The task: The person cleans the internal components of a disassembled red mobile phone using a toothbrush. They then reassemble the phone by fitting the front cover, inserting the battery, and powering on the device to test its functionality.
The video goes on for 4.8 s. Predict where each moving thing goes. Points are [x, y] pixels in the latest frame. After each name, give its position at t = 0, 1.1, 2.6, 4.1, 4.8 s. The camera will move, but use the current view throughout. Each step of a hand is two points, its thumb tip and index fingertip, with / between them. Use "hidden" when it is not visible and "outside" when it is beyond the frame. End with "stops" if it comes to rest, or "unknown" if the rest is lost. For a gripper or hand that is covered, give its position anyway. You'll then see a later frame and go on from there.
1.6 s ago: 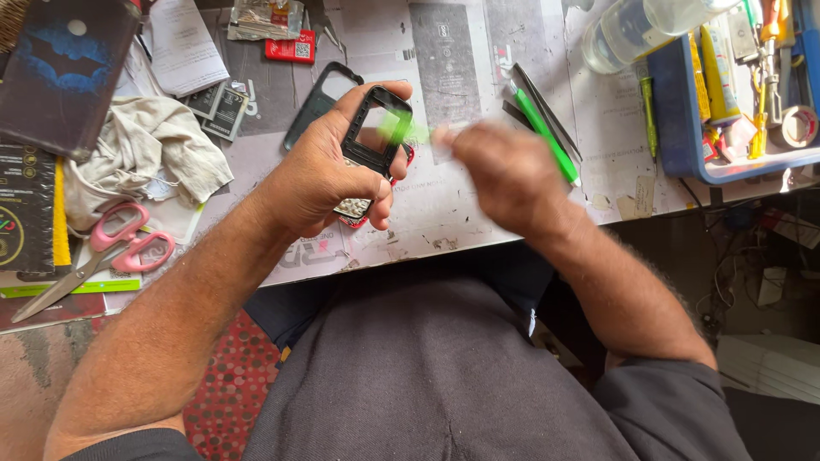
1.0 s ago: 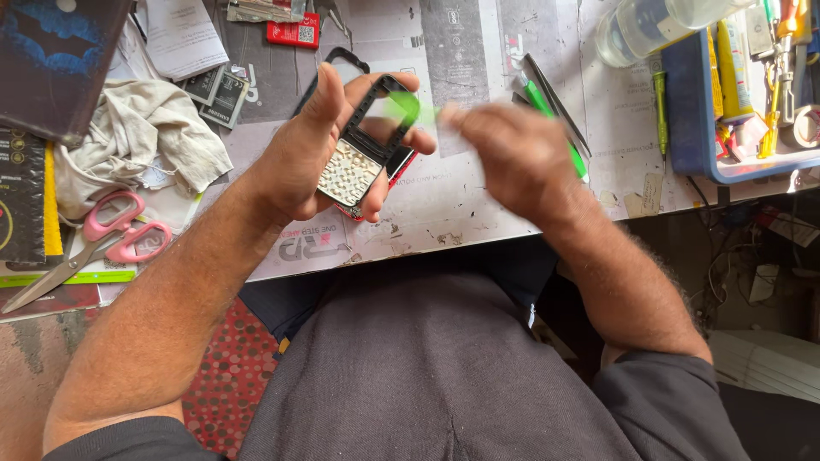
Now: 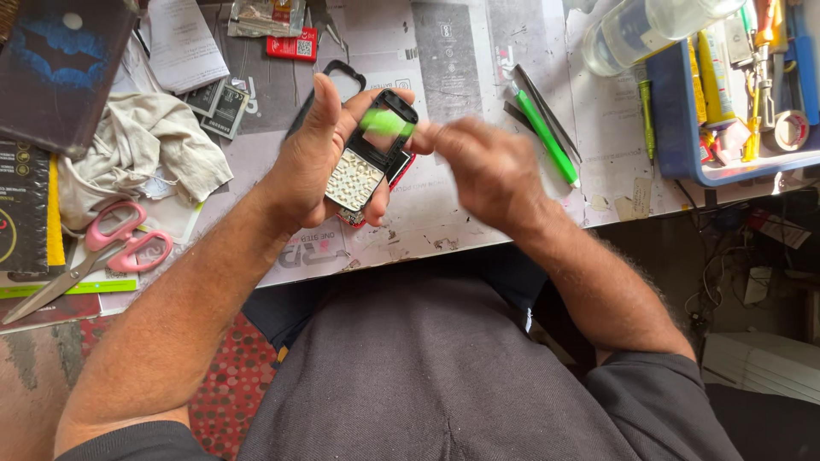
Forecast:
green and purple toothbrush: [416, 129] [440, 131] [418, 123] [541, 180] [541, 180]
black phone front cover with keypad: [370, 151] [363, 147] [372, 148] [358, 168] [361, 170]
left hand: [306, 80]/[414, 97] [314, 79]/[402, 92] [321, 85]/[409, 95] [296, 148]/[377, 77] [279, 139]/[384, 79]
right hand: [442, 145]/[420, 124] [462, 146]/[443, 121] [441, 138]/[426, 113] [400, 172]/[400, 162] [407, 176]/[410, 168]

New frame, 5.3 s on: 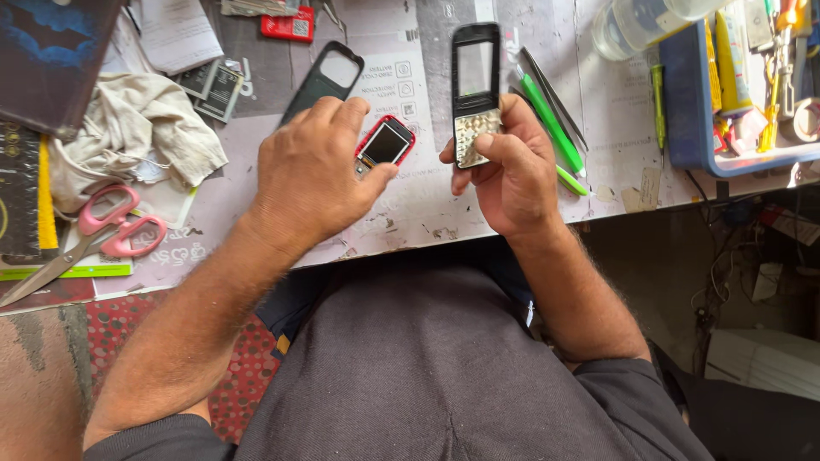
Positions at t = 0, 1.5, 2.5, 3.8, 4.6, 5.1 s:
black phone front cover with keypad: [477, 100] [455, 124] [463, 109] [450, 102] [434, 104] [426, 98]
red phone body: [374, 156] [482, 299] [376, 131] [370, 121] [377, 118] [383, 115]
left hand: [394, 174]/[359, 107] [423, 293]/[421, 232] [403, 136]/[402, 102] [340, 103]/[373, 78] [355, 120]/[376, 83] [373, 126]/[378, 75]
right hand: [484, 134]/[479, 107] [464, 157]/[459, 113] [469, 144]/[467, 94] [502, 96]/[454, 77] [477, 111]/[438, 85] [462, 120]/[435, 86]

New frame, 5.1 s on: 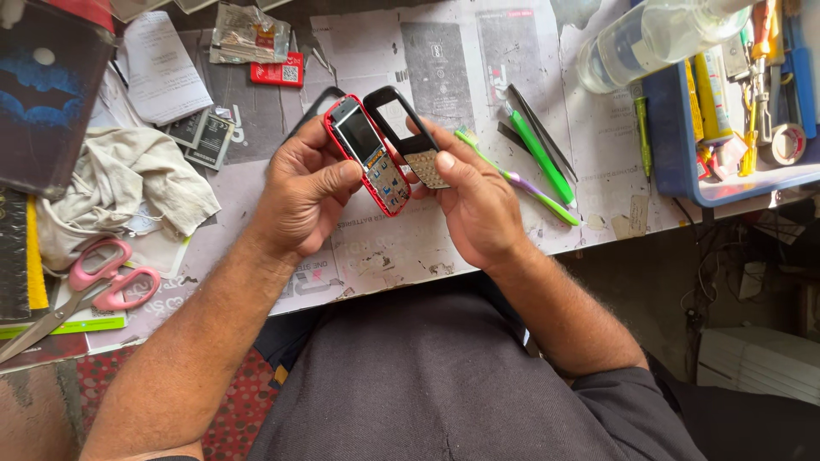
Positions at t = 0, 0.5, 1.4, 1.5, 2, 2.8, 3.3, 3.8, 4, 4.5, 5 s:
black phone front cover with keypad: [409, 138] [384, 152] [377, 153] [377, 156] [405, 173] [400, 179] [399, 185] [403, 177] [403, 178] [413, 179] [413, 183]
red phone body: [366, 155] [360, 153] [367, 161] [369, 167] [405, 182] [400, 188] [399, 194] [402, 188] [403, 191] [415, 187] [414, 191]
left hand: [357, 169]/[360, 119] [374, 176]/[368, 125] [381, 184]/[372, 124] [381, 185]/[360, 110] [386, 201]/[376, 165] [389, 205]/[377, 178] [396, 207]/[384, 180] [391, 199]/[381, 173] [392, 201]/[382, 176] [412, 193]/[404, 171] [408, 191]/[400, 172]
right hand: [445, 159]/[417, 125] [397, 192]/[392, 139] [382, 216]/[378, 150] [391, 205]/[385, 152] [426, 200]/[426, 161] [427, 196]/[421, 168] [411, 203]/[408, 176] [420, 201]/[421, 162] [420, 198]/[421, 169] [412, 195]/[415, 169] [408, 197]/[413, 171]

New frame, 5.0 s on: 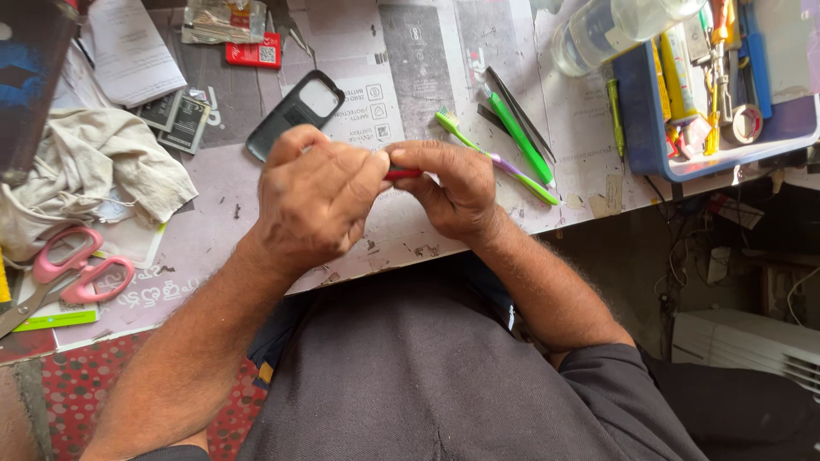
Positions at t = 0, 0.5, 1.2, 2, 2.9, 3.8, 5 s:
red phone body: [397, 174] [367, 200] [402, 173] [388, 151] [393, 169] [399, 169] [392, 166]
left hand: [391, 174]/[382, 155] [380, 154]/[387, 160] [405, 188]/[393, 156] [386, 182]/[380, 143] [398, 186]/[391, 154] [402, 191]/[389, 154] [390, 179]/[380, 154]
right hand: [392, 181]/[396, 154] [392, 198]/[386, 166] [404, 183]/[407, 153] [430, 157]/[426, 137] [393, 187]/[401, 154] [410, 183]/[419, 156] [410, 169]/[403, 140]

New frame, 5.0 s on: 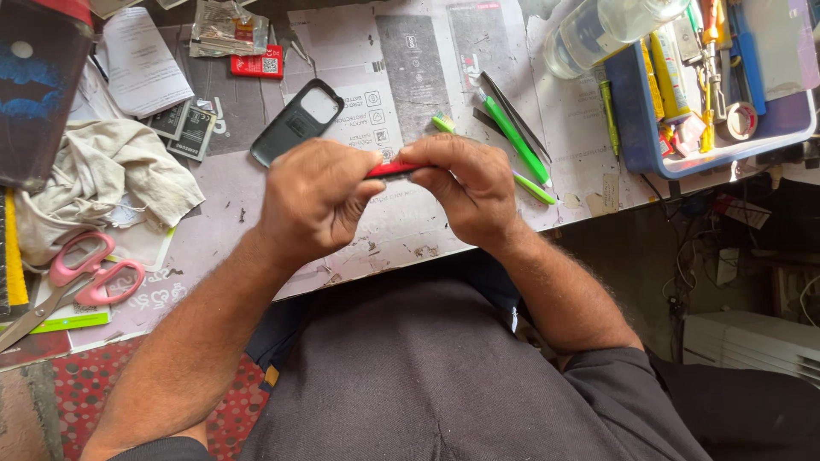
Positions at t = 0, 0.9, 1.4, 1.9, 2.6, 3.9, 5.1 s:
black phone front cover with keypad: [391, 177] [393, 161] [392, 173] [389, 157] [370, 188] [207, 88] hidden
red phone body: [391, 168] [393, 170] [394, 181] [392, 168] [390, 185] [230, 82] [268, 107]
red phone battery: [256, 63] [256, 63] [256, 63] [256, 63] [256, 63] [256, 63] [359, 124]
left hand: [389, 180]/[379, 156] [396, 184]/[387, 151] [397, 189]/[388, 167] [381, 181]/[369, 149] [399, 212]/[388, 156] [169, 48]/[188, 33] [223, 73]/[286, 67]
right hand: [409, 171]/[401, 143] [400, 177]/[408, 148] [392, 193]/[400, 168] [412, 168]/[423, 144] [403, 162]/[381, 157] [325, 77]/[329, 61] [384, 118]/[371, 104]

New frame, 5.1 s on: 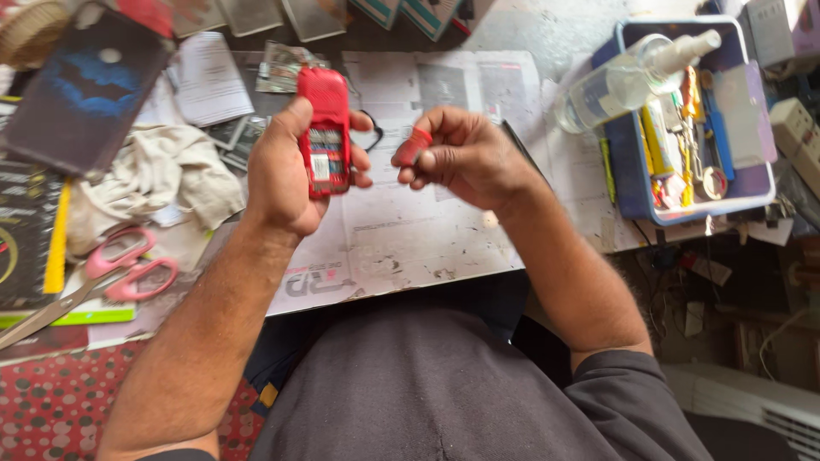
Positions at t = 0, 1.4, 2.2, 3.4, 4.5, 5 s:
red phone body: [324, 132] [386, 186] [369, 186] [377, 185] stops
red phone battery: [411, 149] [431, 177] [431, 408] [410, 197] [422, 165] [389, 190]
left hand: [296, 101]/[343, 102] [350, 152]/[403, 167] [335, 151]/[391, 167] [338, 147]/[402, 164] [329, 148]/[402, 164] [331, 149]/[402, 167]
right hand: [423, 149]/[412, 137] [445, 181]/[455, 153] [491, 456]/[451, 426] [433, 199]/[434, 164] [445, 164]/[451, 144] [408, 194]/[420, 171]

